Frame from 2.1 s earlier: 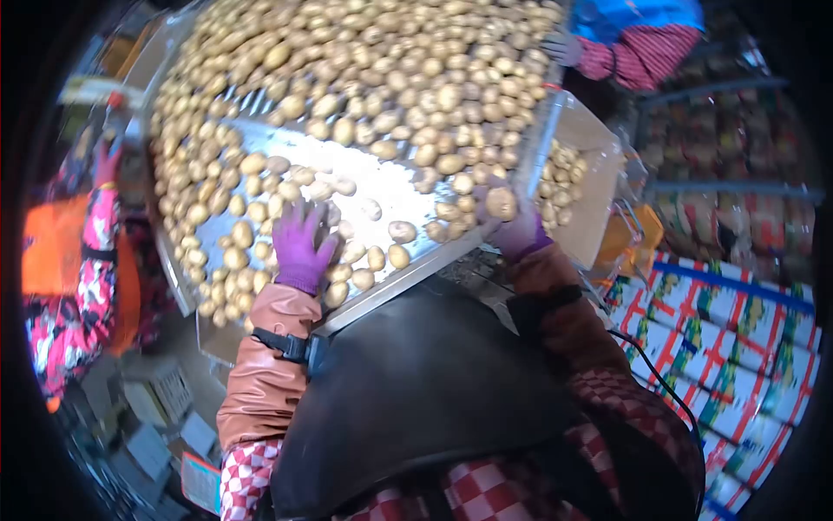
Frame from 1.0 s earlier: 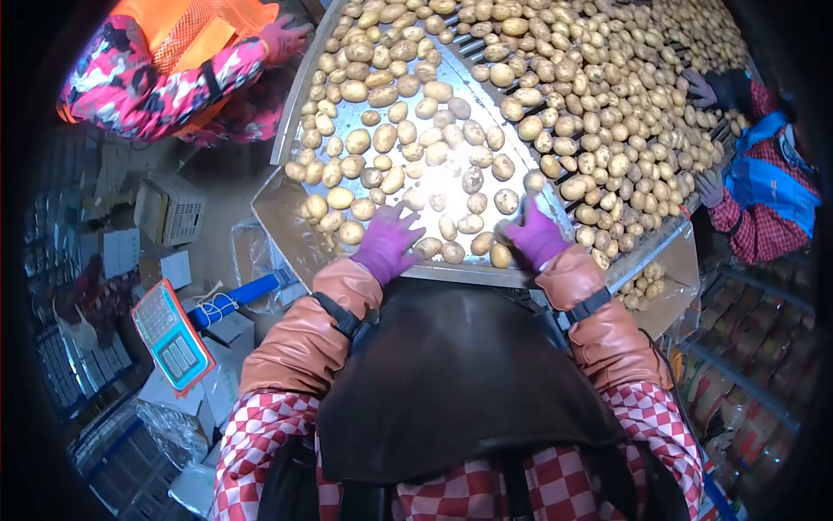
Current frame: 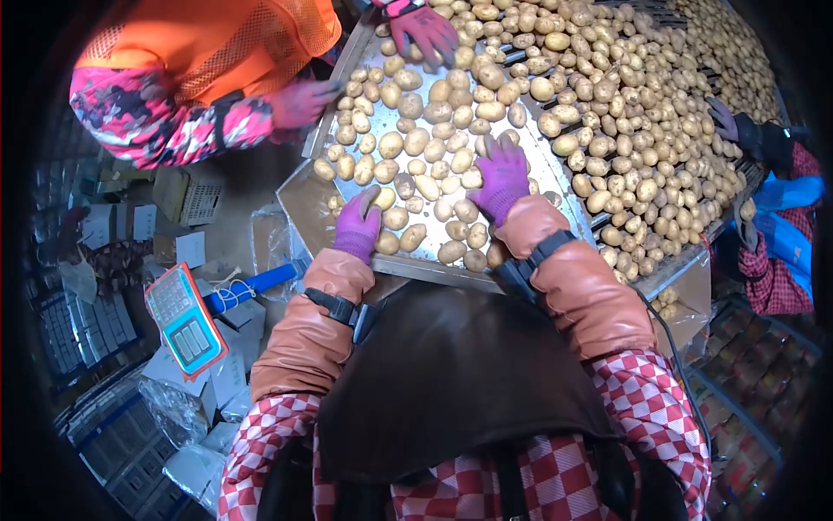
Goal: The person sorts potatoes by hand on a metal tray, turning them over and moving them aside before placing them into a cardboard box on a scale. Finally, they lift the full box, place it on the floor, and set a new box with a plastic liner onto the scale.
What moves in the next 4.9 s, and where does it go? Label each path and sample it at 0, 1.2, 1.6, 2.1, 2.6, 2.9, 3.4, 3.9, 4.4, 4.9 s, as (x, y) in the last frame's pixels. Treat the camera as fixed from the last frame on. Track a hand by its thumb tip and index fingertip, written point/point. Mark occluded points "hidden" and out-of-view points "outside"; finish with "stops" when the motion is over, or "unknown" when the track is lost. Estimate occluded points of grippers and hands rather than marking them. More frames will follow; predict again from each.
yellow potato: (485, 146) (647, 359) hidden hidden hidden hidden hidden hidden hidden hidden
yellow potato: hidden (522, 216) (618, 261) (670, 345) hidden hidden hidden hidden hidden hidden
oval yellow potato: hidden hidden hidden hidden hidden hidden hidden hidden (428, 138) (524, 219)
blemished yellow potato: hidden hidden hidden hidden hidden hidden hidden hidden (528, 265) (537, 248)
left hand: (375, 209)/(374, 187) (524, 225)/(534, 200) (618, 278)/(624, 250) (506, 245)/(513, 220) (490, 274)/(517, 244) (413, 232)/(412, 199) (387, 258)/(400, 242) (426, 185)/(419, 158) (438, 157)/(423, 125) (470, 181)/(463, 159)
right hand: (476, 189)/(479, 164) (657, 357)/(647, 347) (681, 348)/(670, 332) (675, 338)/(670, 329) (677, 314)/(673, 309) (600, 254)/(609, 230) (467, 237)/(463, 208) (515, 263)/(517, 255) (539, 196)/(516, 203) (527, 229)/(515, 206)

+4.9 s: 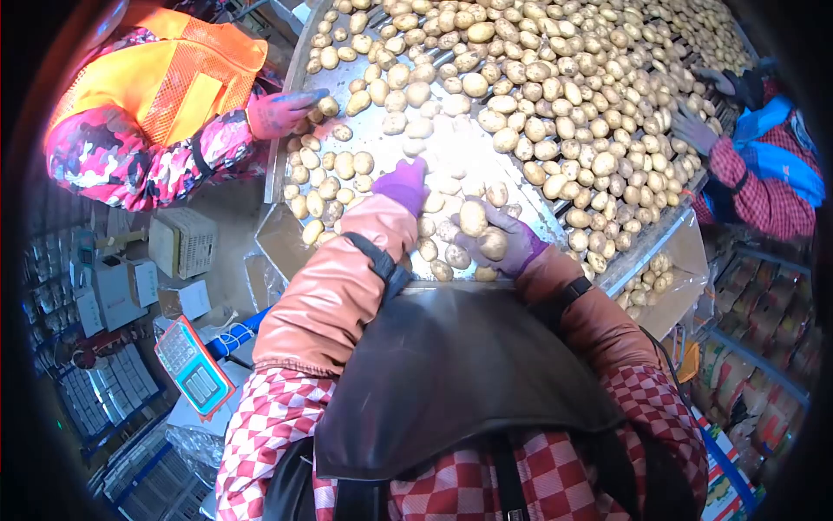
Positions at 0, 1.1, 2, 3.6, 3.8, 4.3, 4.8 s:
blemished yellow potato: (492, 244) (576, 254) hidden hidden hidden hidden hidden
left hand: (421, 193)/(412, 172) (452, 195)/(446, 186) (589, 213)/(570, 227) (460, 248)/(467, 225) (425, 260)/(428, 231) (421, 214)/(421, 186) (392, 242)/(388, 216)
right hand: (477, 227)/(462, 206) (600, 234)/(574, 222) (581, 258)/(592, 215) (670, 278)/(665, 269) (638, 235)/(630, 223) (495, 261)/(494, 251) (465, 202)/(471, 179)

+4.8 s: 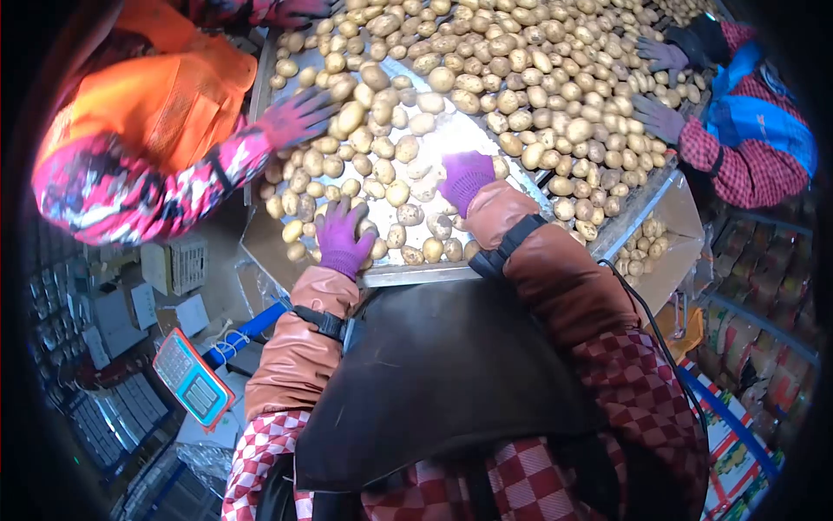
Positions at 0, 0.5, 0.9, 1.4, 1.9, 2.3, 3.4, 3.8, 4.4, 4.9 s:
oval yellow potato: hidden hidden hidden hidden hidden hidden (354, 168) (586, 216) hidden hidden
left hand: (370, 232)/(364, 206) (402, 185)/(382, 148) (415, 191)/(397, 154) (350, 243)/(344, 223) (347, 234)/(330, 207) (398, 164)/(388, 133) (353, 158)/(349, 150) (375, 176)/(367, 142) (411, 244)/(423, 204) (403, 233)/(404, 205)
right hand: (440, 182)/(444, 159) (674, 253)/(691, 244) (751, 271)/(760, 274) (519, 183)/(524, 154) (454, 154)/(453, 128) (416, 209)/(397, 194) (454, 181)/(443, 164) (571, 216)/(574, 199) (481, 167)/(480, 151) (478, 161)/(480, 139)

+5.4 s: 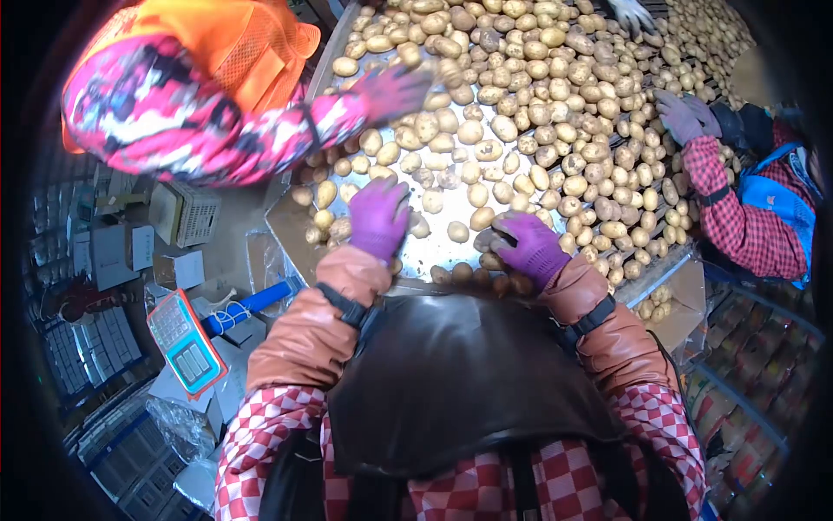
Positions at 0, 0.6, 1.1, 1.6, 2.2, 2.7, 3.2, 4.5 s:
yellow potato: hidden (416, 157) (508, 211) (547, 279) (659, 332) hidden hidden hidden
yellow potato: hidden hidden hidden (449, 171) (668, 317) hidden hidden hidden
left hand: (406, 204)/(406, 182) (424, 172)/(416, 146) (448, 162)/(447, 150) (465, 180)/(460, 166) (483, 158)/(485, 143) (461, 188)/(453, 157) (420, 146)/(418, 120) (437, 160)/(434, 157)
right hand: (501, 243)/(498, 227) (488, 189)/(489, 167) (500, 226)/(500, 192) (528, 280)/(536, 245) (664, 325)/(660, 304) (537, 267)/(537, 240) (666, 323)/(652, 297) (687, 377)/(687, 356)

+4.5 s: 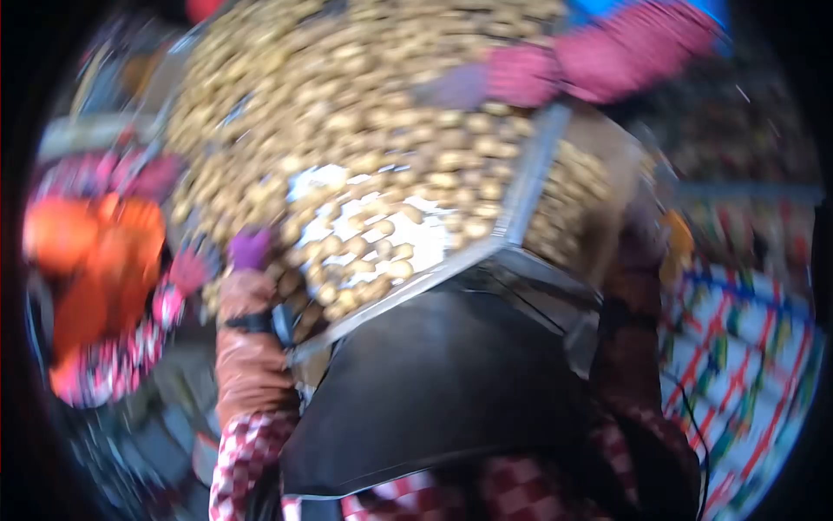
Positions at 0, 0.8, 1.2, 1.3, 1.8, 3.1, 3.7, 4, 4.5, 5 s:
yellow potato: hidden hidden hidden hidden (245, 222) (262, 254) hidden hidden hidden hidden
left hand: (270, 229)/(270, 227) (280, 355)/(267, 350) (280, 308)/(260, 298) (267, 299)/(249, 291) (249, 218)/(244, 215) (271, 260)/(266, 250) (245, 251)/(230, 238) (246, 250)/(234, 234) (336, 279)/(332, 253) (278, 288)/(262, 277)
right hand: (658, 224)/(641, 203) (303, 209)/(308, 207) (315, 185)/(304, 166) (339, 205)/(321, 185) (306, 221)/(306, 224) (294, 259)/(297, 247) (539, 215)/(550, 190) (446, 227)/(449, 200) (391, 261)/(379, 246) (457, 226)/(457, 203)

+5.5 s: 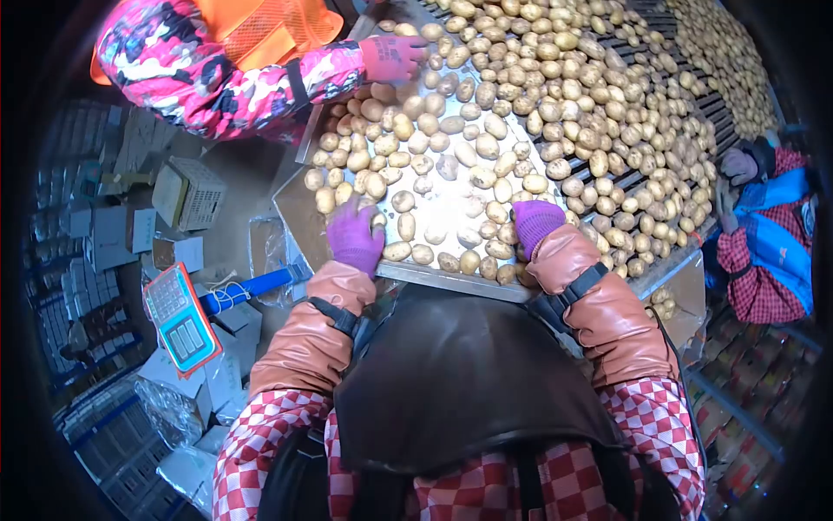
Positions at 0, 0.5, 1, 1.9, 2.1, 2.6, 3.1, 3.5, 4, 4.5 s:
blemished yellow potato: hidden hidden hidden hidden hidden hidden hidden (522, 236) (583, 267) (663, 409)
left hand: (383, 224)/(381, 209) (385, 214)/(385, 204) (452, 149)/(442, 116) (402, 200)/(399, 183) (436, 146)/(437, 129) (438, 155)/(430, 131) (465, 261)/(476, 230) (379, 193)/(375, 176) (402, 170)/(392, 145) (482, 206)/(486, 173)
right hand: (519, 223)/(519, 218) (514, 225)/(507, 214) (510, 226)/(509, 219) (552, 200)/(533, 199) (538, 185)/(527, 180) (514, 217)/(507, 201) (552, 234)/(547, 217) (517, 246)/(523, 226) (590, 277)/(585, 256) (665, 382)/(663, 371)

